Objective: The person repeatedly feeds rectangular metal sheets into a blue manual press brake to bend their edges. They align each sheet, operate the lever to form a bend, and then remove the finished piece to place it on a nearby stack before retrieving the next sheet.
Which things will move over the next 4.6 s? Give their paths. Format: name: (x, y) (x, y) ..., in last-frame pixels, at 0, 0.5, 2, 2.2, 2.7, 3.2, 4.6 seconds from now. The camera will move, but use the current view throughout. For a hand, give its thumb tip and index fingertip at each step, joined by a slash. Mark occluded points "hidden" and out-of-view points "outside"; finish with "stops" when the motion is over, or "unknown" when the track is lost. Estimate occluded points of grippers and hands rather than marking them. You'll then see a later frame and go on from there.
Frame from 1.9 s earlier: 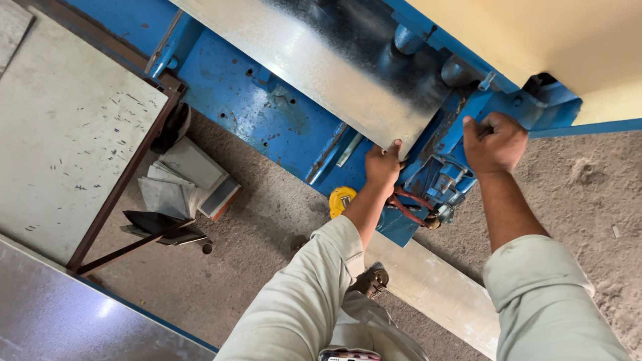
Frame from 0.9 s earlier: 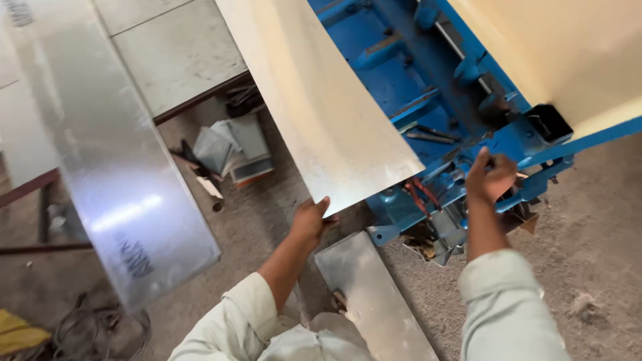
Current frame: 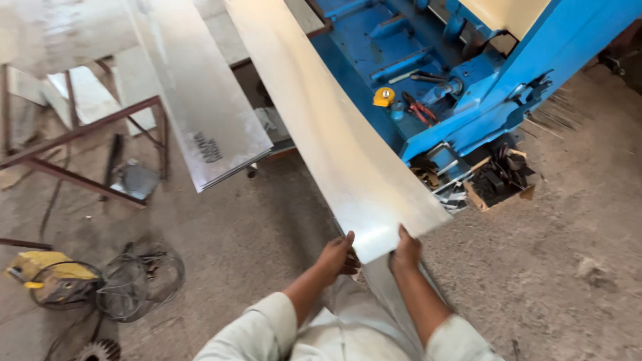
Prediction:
plain galvanized metal sheet: (316, 115) (376, 212) outside outside outside (306, 133) (306, 133)
left hand: (350, 231)/(355, 244) (432, 307)/(404, 302) outside outside outside outside (249, 273)/(250, 269)
right hand: (401, 224)/(398, 222) (515, 350)/(506, 346) outside outside outside outside (374, 212)/(367, 207)

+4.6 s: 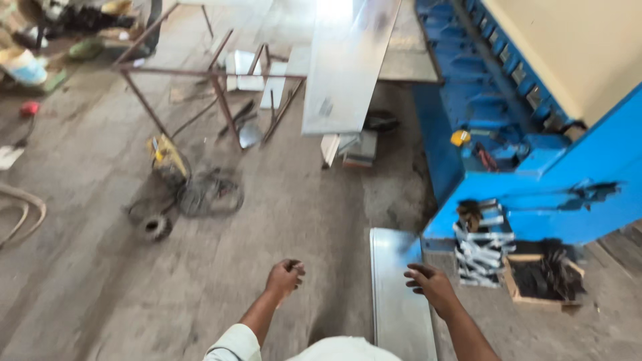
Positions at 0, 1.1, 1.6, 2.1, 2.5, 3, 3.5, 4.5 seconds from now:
metal sheet stamped AM/NS INDIA: (346, 55) (346, 55) (346, 55) (331, 62) (343, 59) (381, 44) (441, 34) (477, 51)
yellow tape measure: (460, 137) (443, 124) (452, 137) stops
left hand: (301, 264)/(302, 263) (314, 152)/(311, 154) (320, 133)/(316, 134) (300, 125)/(286, 125) (297, 127)/(288, 134) (337, 133)/(340, 138) (423, 133)/(426, 136) (471, 144)/(470, 148)
right hand: (414, 272)/(409, 268) (420, 147)/(428, 139) (425, 146)/(440, 140) (339, 130)/(343, 141) (338, 128)/(338, 144) (395, 131)/(392, 138) (507, 126)/(506, 132) (503, 135)/(503, 141)

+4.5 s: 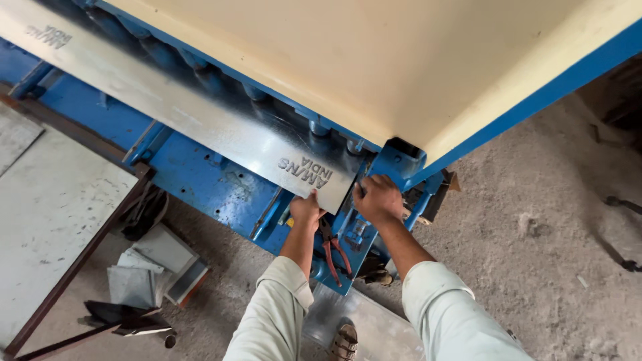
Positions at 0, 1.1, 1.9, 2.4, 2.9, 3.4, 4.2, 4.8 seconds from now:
metal sheet stamped AM/NS INDIA: (176, 100) (182, 103) (177, 108) (178, 106) (170, 105) (170, 102) (186, 105) (197, 112)
left hand: (315, 190)/(315, 190) (305, 199)/(308, 200) (315, 198)/(317, 200) (314, 199)/(316, 200) (313, 200)/(316, 200) (314, 201)/(315, 200) (311, 201)/(314, 204) (310, 205)/(312, 206)
right hand: (358, 184)/(365, 189) (358, 185)/(368, 190) (366, 182)/(377, 191) (367, 182)/(378, 194) (366, 183)/(377, 194) stops

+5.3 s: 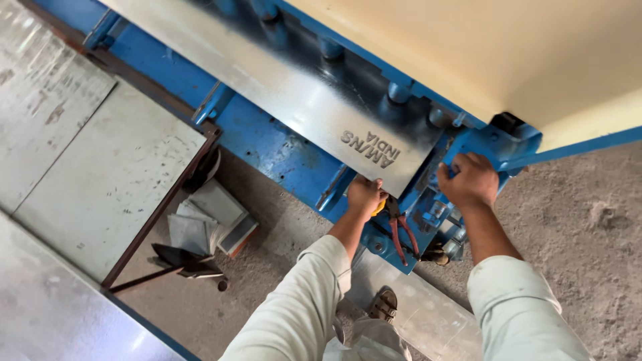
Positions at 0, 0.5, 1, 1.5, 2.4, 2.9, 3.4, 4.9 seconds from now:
metal sheet stamped AM/NS INDIA: (281, 75) (311, 86) (320, 100) (329, 101) (321, 89) (306, 80) (288, 75) (291, 81)

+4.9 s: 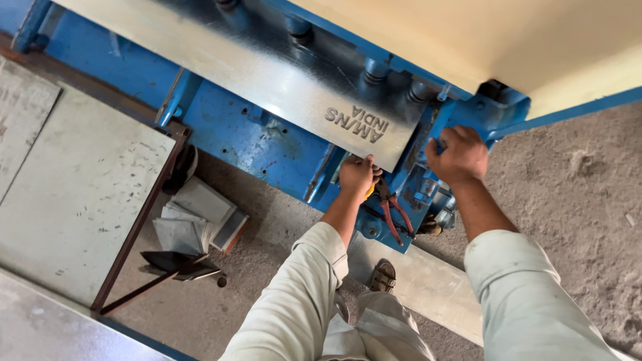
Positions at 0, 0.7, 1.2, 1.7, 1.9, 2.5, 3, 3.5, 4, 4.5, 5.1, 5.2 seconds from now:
metal sheet stamped AM/NS INDIA: (251, 65) (285, 73) (265, 93) (205, 172) (219, 207) (257, 348) outside outside outside outside outside outside
left hand: (371, 155)/(371, 162) (375, 145)/(375, 152) (369, 167)/(366, 172) (315, 251)/(319, 252) (296, 280)/(301, 281) outside outside outside outside outside outside outside
right hand: (433, 140)/(444, 146) (433, 136)/(445, 148) (433, 134)/(446, 148) (423, 126)/(439, 137) (428, 130)/(440, 134) outside outside outside outside outside outside outside

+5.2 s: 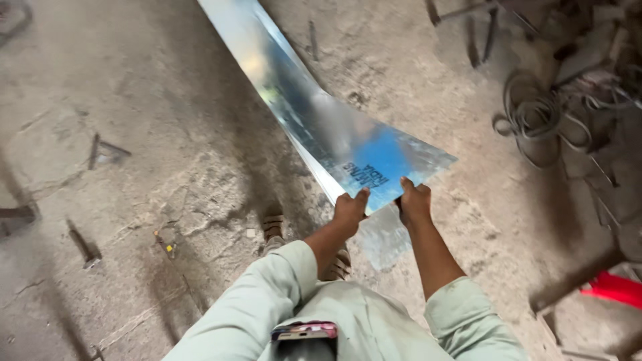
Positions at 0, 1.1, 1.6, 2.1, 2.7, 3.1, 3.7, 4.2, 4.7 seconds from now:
metal sheet stamped AM/NS INDIA: (306, 100) (278, 58) stops
left hand: (368, 191)/(364, 208) (221, 178)/(214, 178) (191, 88)/(187, 92) (133, 57)/(128, 64) outside/(67, 0) (72, 3)/(69, 11) outside outside outside
right hand: (402, 179)/(400, 181) (347, 147)/(351, 141) (314, 87)/(324, 88) outside outside outside outside outside outside

